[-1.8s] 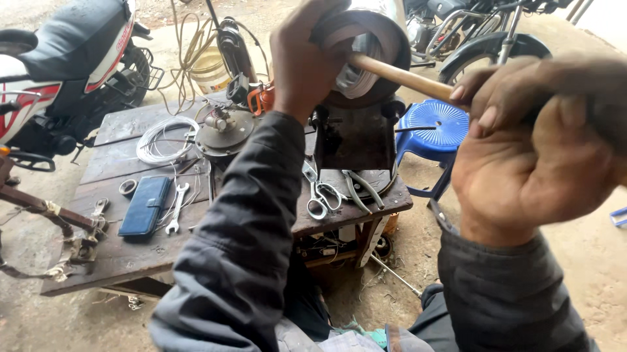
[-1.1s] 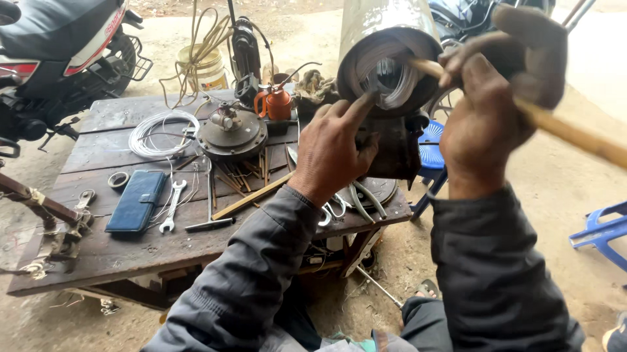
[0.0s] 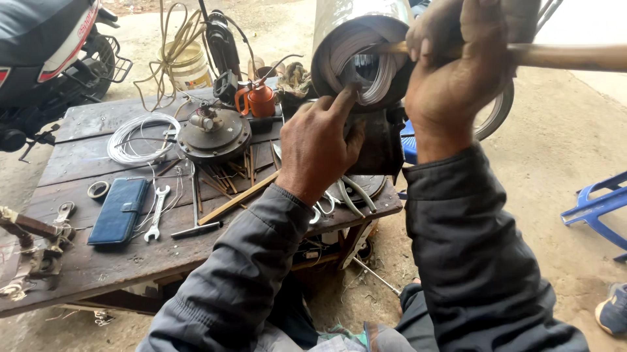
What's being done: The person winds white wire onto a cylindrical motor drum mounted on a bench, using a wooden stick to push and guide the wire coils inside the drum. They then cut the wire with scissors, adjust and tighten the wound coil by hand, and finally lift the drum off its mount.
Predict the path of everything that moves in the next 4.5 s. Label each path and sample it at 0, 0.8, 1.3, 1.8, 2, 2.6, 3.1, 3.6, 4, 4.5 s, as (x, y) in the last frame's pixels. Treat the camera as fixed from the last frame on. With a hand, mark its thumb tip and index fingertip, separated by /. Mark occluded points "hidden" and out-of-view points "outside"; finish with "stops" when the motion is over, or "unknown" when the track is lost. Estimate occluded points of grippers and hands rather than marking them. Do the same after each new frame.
wooden stick: (514, 54) (443, 82) (519, 91) (520, 109) (513, 105) (532, 26) (517, 138) (531, 72) (526, 49) (518, 79)
left hand: (360, 123)/(355, 80) (356, 125)/(348, 89) (355, 127)/(346, 116) (356, 130)/(349, 126) (356, 132)/(348, 129) (354, 131)/(346, 129) (348, 137)/(341, 129) (345, 83)/(297, 49) (352, 69)/(306, 35) (344, 73)/(305, 33)
right hand: (478, 9)/(447, 28) outside/(534, 99) (448, 27)/(417, 35) (459, 63)/(405, 74) (461, 55)/(396, 69) outside/(449, 12) (621, 108)/(487, 114) (557, 9)/outside outside/(479, 33) (614, 44)/(491, 52)

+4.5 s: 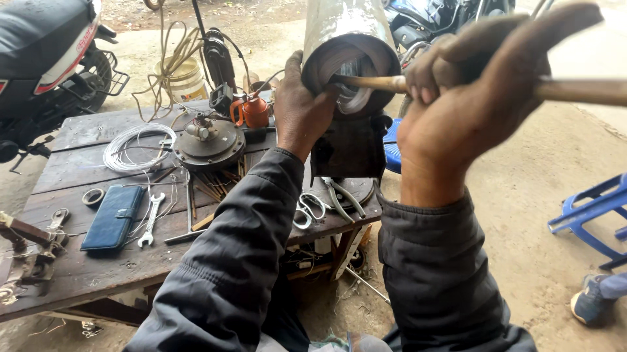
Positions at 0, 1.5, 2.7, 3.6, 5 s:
wooden stick: (480, 87) (499, 100) (499, 86) (472, 66) (441, 106)
left hand: (333, 86)/(297, 49) (338, 86)/(309, 59) (332, 89)/(302, 59) stops
right hand: (551, 57)/(457, 65) (484, 55)/(426, 79) (503, 35)/(431, 65) (511, 14)/(443, 62) (544, 93)/(468, 96)

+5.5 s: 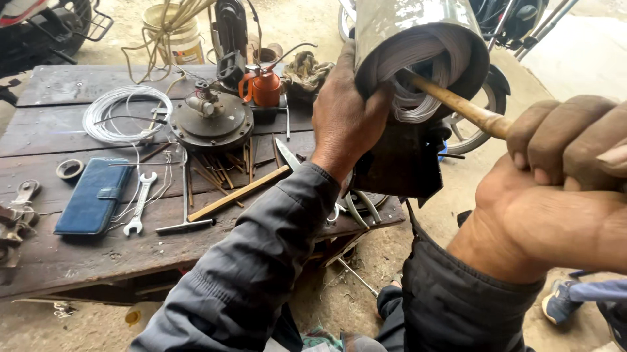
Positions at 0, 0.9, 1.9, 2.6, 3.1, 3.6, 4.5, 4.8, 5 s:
wooden stick: (485, 119) (615, 173) (615, 162) outside outside (599, 146) (612, 158) (590, 127) (557, 133)
cylindrical metal motor drum with white wire windings: (418, 49) (401, 36) (393, 35) (392, 34) (397, 42) (401, 46) (410, 44) stops
left hand: (387, 81)/(347, 38) (378, 72)/(339, 36) (379, 68)/(331, 27) (367, 66)/(334, 20) (376, 59)/(333, 15) (380, 66)/(338, 18) (392, 108)/(391, 91) (385, 85)/(379, 81) (390, 95)/(387, 81)
right hand: outside/(571, 174) outside/(531, 111) outside/(573, 125) outside/(560, 126) outside/(577, 127) outside/(542, 106) outside/(547, 109) outside/(525, 89) (582, 52)/(494, 71)

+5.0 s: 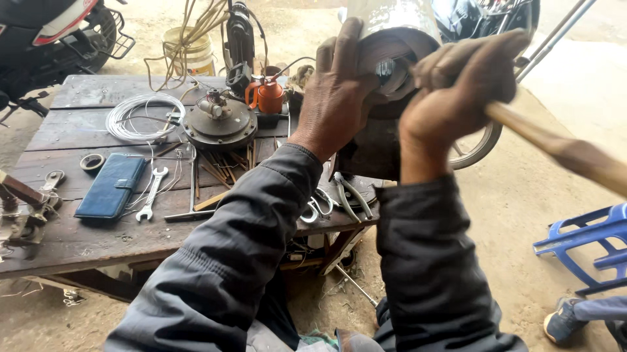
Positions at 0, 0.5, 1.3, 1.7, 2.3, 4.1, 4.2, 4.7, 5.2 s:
wooden stick: (509, 119) (558, 120) (537, 97) (548, 106) (529, 108) hidden (583, 235) (556, 273) (535, 202)
cylindrical metal motor drum with white wire windings: (395, 49) (390, 50) (385, 51) (381, 55) (386, 55) (386, 49) (386, 49) (388, 54) (397, 55)
left hand: (377, 96)/(374, 84) (382, 101)/(382, 85) (374, 76)/(330, 48) (363, 76)/(334, 56) (365, 75)/(343, 56) (351, 95)/(338, 25) (345, 95)/(336, 20) (349, 45)/(377, 13) (388, 41)/(415, 10)
right hand: (519, 50)/(457, 70) (580, 68)/(486, 96) (615, 59)/(505, 84) outside/(545, 91) (548, 44)/(469, 68) unknown

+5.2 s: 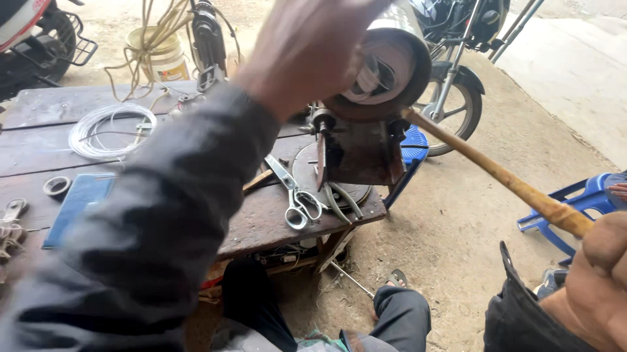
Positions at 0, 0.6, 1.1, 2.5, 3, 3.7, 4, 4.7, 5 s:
wooden stick: (524, 191) (493, 179) (468, 164) (437, 135) (512, 111) (506, 177) (518, 116) (542, 194) (531, 115)
cylindrical metal motor drum with white wire windings: (377, 54) (368, 51) (368, 52) (361, 44) stops
left hand: (367, 38)/(392, 4) (367, 103)/(367, 81) (367, 101)/(363, 84) (391, 118)/(385, 124) (388, 119)/(387, 105) (384, 117)/(386, 97) (385, 123)/(395, 85) (377, 119)/(386, 98) (385, 121)/(391, 99)
right hand: (615, 266)/(620, 287) (517, 258)/(570, 300) outside/(518, 217) (531, 212)/(481, 169) (532, 43)/(468, 104) (493, 97)/(443, 110) (482, 26)/(425, 79) (541, 119)/(480, 141) (506, 34)/(452, 94)

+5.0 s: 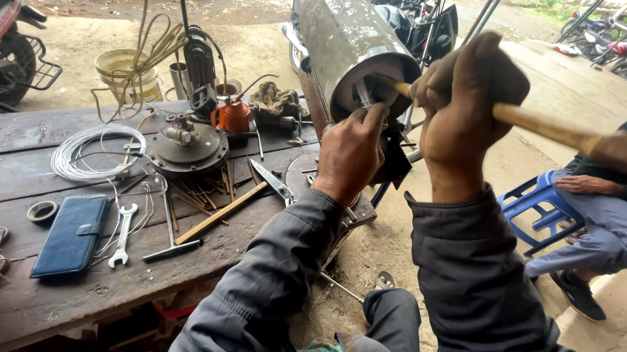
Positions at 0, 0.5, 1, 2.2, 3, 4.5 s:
wooden stick: (509, 114) (511, 174) (489, 105) (488, 107) (498, 118) (512, 189)
left hand: (377, 129)/(382, 109) (384, 126)/(389, 103) (391, 132)/(374, 125) (400, 161)/(385, 169) (398, 159)/(380, 169) (396, 158)/(378, 169)
right hand: (485, 50)/(441, 101) (532, 133)/(485, 160) (470, 44)/(434, 93) (455, 51)/(429, 95) (486, 76)/(449, 102) (480, 134)/(461, 151)

